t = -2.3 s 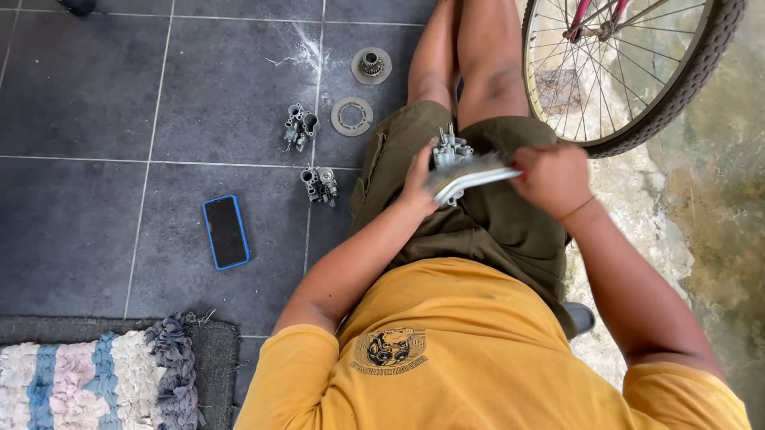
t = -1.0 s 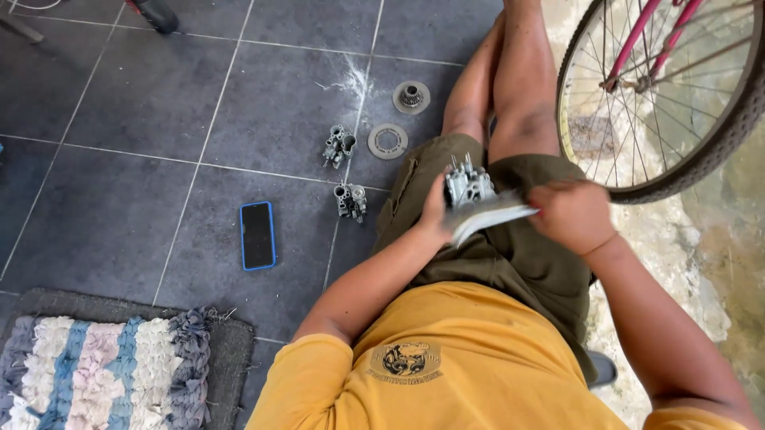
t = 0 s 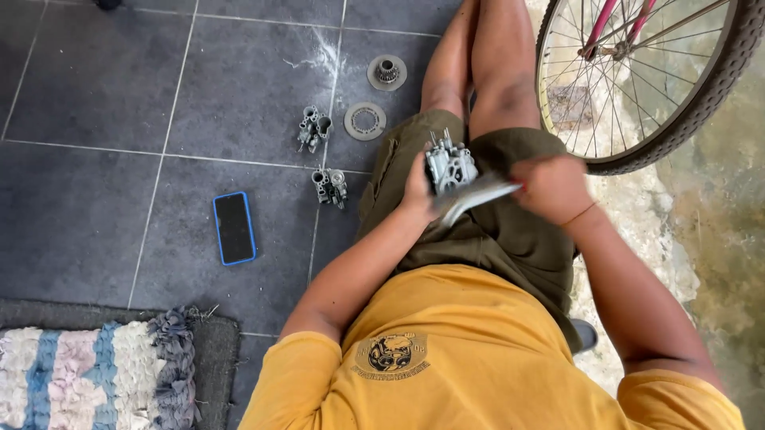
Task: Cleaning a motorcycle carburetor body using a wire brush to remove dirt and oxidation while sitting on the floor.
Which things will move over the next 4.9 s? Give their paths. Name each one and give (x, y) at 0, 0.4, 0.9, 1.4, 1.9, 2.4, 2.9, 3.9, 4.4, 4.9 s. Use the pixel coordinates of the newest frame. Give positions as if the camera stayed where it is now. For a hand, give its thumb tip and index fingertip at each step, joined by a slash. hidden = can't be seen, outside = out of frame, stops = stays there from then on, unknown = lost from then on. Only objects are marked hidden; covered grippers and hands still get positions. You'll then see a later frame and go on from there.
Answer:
wire brush with red handle: (490, 191) (512, 165) (480, 208) (499, 175) (490, 184) (482, 200) (476, 207) (515, 174) (510, 172) (487, 203)
left hand: (432, 139)/(459, 147) (430, 140)/(460, 147) (429, 140)/(463, 147) (436, 145)/(461, 149) (434, 152)/(457, 156) (448, 138)/(467, 148) (436, 142)/(467, 145) (434, 137)/(465, 140) (430, 138)/(462, 141) (432, 132)/(464, 138)
right hand: (517, 189)/(525, 179) (536, 175)/(546, 164) (498, 209)/(510, 198) (525, 188)/(531, 174) (508, 188)/(516, 178) (509, 195)/(516, 187) (502, 203)/(509, 193) (540, 174)/(552, 172) (534, 177)/(543, 168) (511, 194)/(523, 190)

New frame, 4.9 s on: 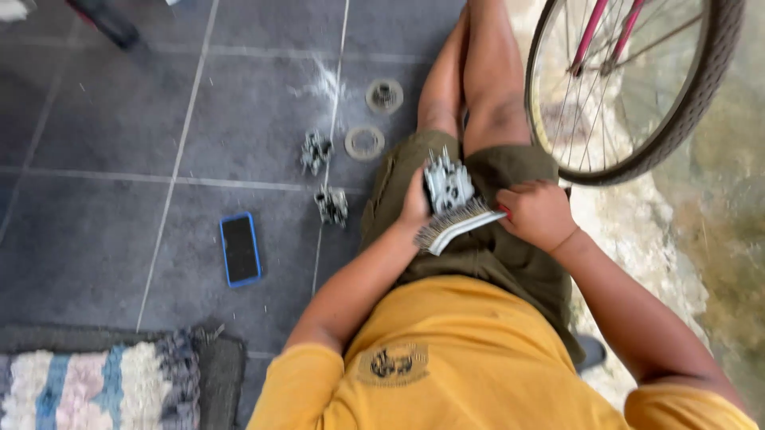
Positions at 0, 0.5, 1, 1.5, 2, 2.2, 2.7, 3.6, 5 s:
gray metal carburetor body: (448, 184) (450, 194) (445, 184) (453, 190) (446, 191) (451, 196) (451, 202) (448, 212) (452, 211)
wire brush with red handle: (477, 220) (546, 195) (496, 200) (472, 219) (471, 200) (491, 183) (497, 180) (504, 224) (520, 231)
left hand: (421, 155)/(452, 160) (422, 159)/(456, 164) (427, 163)/(455, 167) (437, 165)/(455, 177) (427, 161)/(446, 168) (436, 162)/(452, 167) (434, 167)/(450, 175) (426, 206)/(458, 177) (441, 214)/(466, 192)
right hand: (499, 210)/(510, 206) (516, 195)/(536, 208) (519, 204)/(529, 193) (494, 215)/(503, 206) (497, 198)/(504, 193) (514, 189)/(524, 182) (518, 189)/(532, 187) (523, 228)/(532, 217) (557, 191)/(557, 201)

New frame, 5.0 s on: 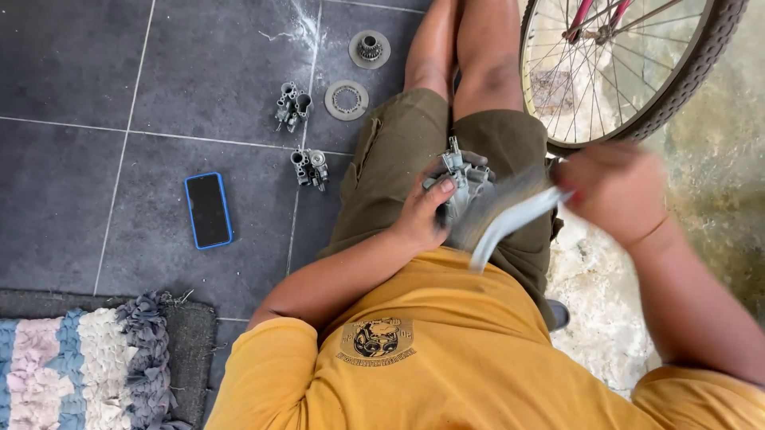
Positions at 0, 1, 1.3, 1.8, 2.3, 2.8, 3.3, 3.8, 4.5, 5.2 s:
gray metal carburetor body: (463, 183) (451, 208) (456, 193) (464, 201) (454, 201) (459, 211) (450, 200) (433, 201) (429, 204) (425, 199)
wire brush with red handle: (526, 207) (525, 177) (490, 236) (505, 228) (511, 210) (542, 171) (538, 243) (496, 209) (493, 217) (510, 217)
left hand: (451, 186)/(478, 162) (438, 186)/(466, 165) (440, 182)/(467, 165) (445, 197)/(474, 177) (435, 202)/(464, 180) (437, 201)/(470, 180) (441, 191)/(459, 161) (427, 187)/(440, 164) (422, 201)/(428, 168) (417, 202)/(421, 166)
right hand: (570, 166)/(569, 177) (541, 188)/(549, 186) (519, 222)/(529, 219) (542, 215)/(540, 209) (541, 204)/(556, 206) (577, 166)/(589, 175) (562, 276)/(558, 237) (547, 242)/(511, 208) (553, 251)/(512, 214) (561, 243)/(530, 215)

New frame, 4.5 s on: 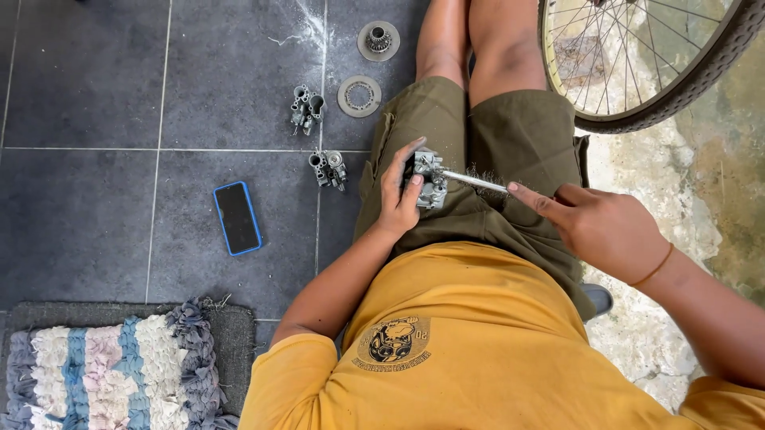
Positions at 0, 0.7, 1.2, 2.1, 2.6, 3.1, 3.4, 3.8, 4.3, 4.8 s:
gray metal carburetor body: (428, 180) (421, 176) (415, 176) (416, 180) (391, 158) (430, 190) (451, 195) (470, 186) (457, 195) (447, 185)
wire brush with red handle: (497, 188) (513, 187) (481, 171) (547, 162) (592, 168) (754, 195) (618, 183) (578, 208) (567, 188) (564, 190)
left hand: (420, 178)/(423, 142) (414, 180)/(415, 143) (414, 173)/(411, 136) (408, 180)/(405, 139) (370, 145)/(365, 121) (413, 191)/(420, 155) (442, 207)/(443, 161) (506, 229)/(476, 132) (491, 232)/(462, 128) (485, 220)/(437, 119)
right hand: (564, 217)/(516, 182) (571, 209)/(535, 182) (544, 188)/(488, 167) (560, 197)/(558, 182) (598, 198)/(587, 190) (697, 232)/(678, 220) (621, 208)/(609, 227) (598, 232)/(601, 227) (621, 190)/(629, 202) (586, 211)/(599, 219)

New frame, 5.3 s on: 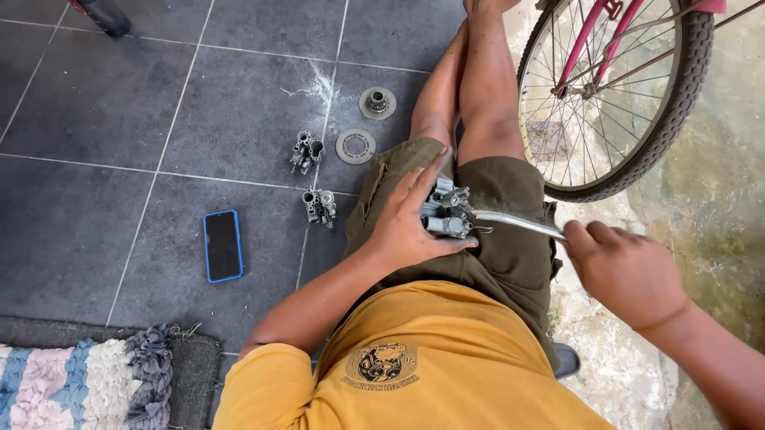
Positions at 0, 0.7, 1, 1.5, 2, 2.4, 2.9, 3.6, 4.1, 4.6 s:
gray metal carburetor body: (446, 210) (452, 218) (452, 210) (450, 211) (441, 212) (449, 209) (437, 208) (443, 205) (433, 214) (435, 224)
wire brush with red handle: (537, 226) (540, 240) (538, 234) (536, 235) (551, 228) (522, 235) (547, 237) (561, 205) (533, 245) (518, 252)
left hand: (469, 243)/(443, 151) (478, 254)/(447, 160) (480, 243)/(448, 156) (475, 247)/(463, 168) (468, 242)/(446, 165) (474, 248)/(447, 153) (462, 242)/(431, 148) (470, 234)/(432, 147) (459, 250)/(429, 156) (457, 263)/(437, 166)
right hand: (572, 234)/(590, 235) (566, 254)/(578, 256) (563, 250)/(577, 251) (555, 253)/(569, 256) (576, 244)/(586, 240) (536, 258)/(547, 257) (567, 257)/(580, 263) (607, 213)/(619, 214) (549, 275)/(555, 256) (548, 280)/(525, 243)

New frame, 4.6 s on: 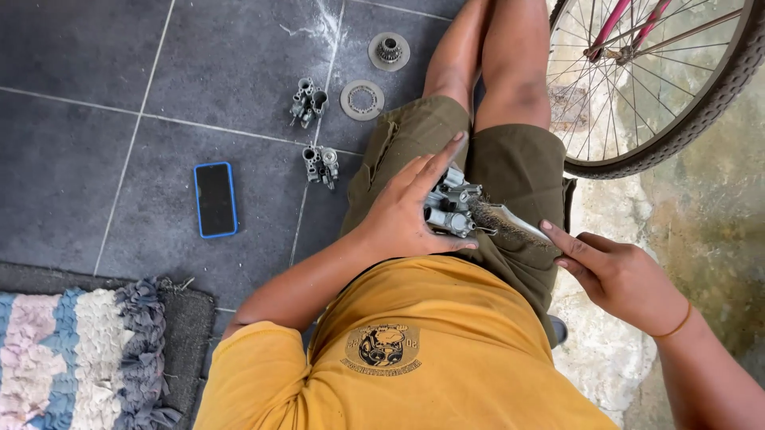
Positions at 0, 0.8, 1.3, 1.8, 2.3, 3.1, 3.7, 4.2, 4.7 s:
gray metal carburetor body: (451, 203) (435, 189) (430, 197) (406, 177) (431, 191) (454, 204) (455, 223) (467, 213) (444, 189)
wire brush with red handle: (534, 233) (518, 200) (541, 202) (541, 212) (536, 199) (540, 227) (571, 196) (542, 240) (588, 217)
left hand: (470, 246)/(460, 137) (476, 223)/(429, 118) (473, 233)/(416, 129) (443, 216)/(382, 103) (459, 233)/(428, 122) (478, 254)/(464, 133) (479, 271)/(449, 140) (489, 265)/(483, 128) (466, 229)/(444, 125)
right hand: (564, 264)/(545, 224) (562, 224)/(522, 198) (544, 233)/(554, 195) (580, 237)/(561, 205) (596, 224)/(555, 188) (569, 255)/(552, 217) (602, 236)/(585, 195) (576, 267)/(559, 231) (616, 248)/(603, 203)

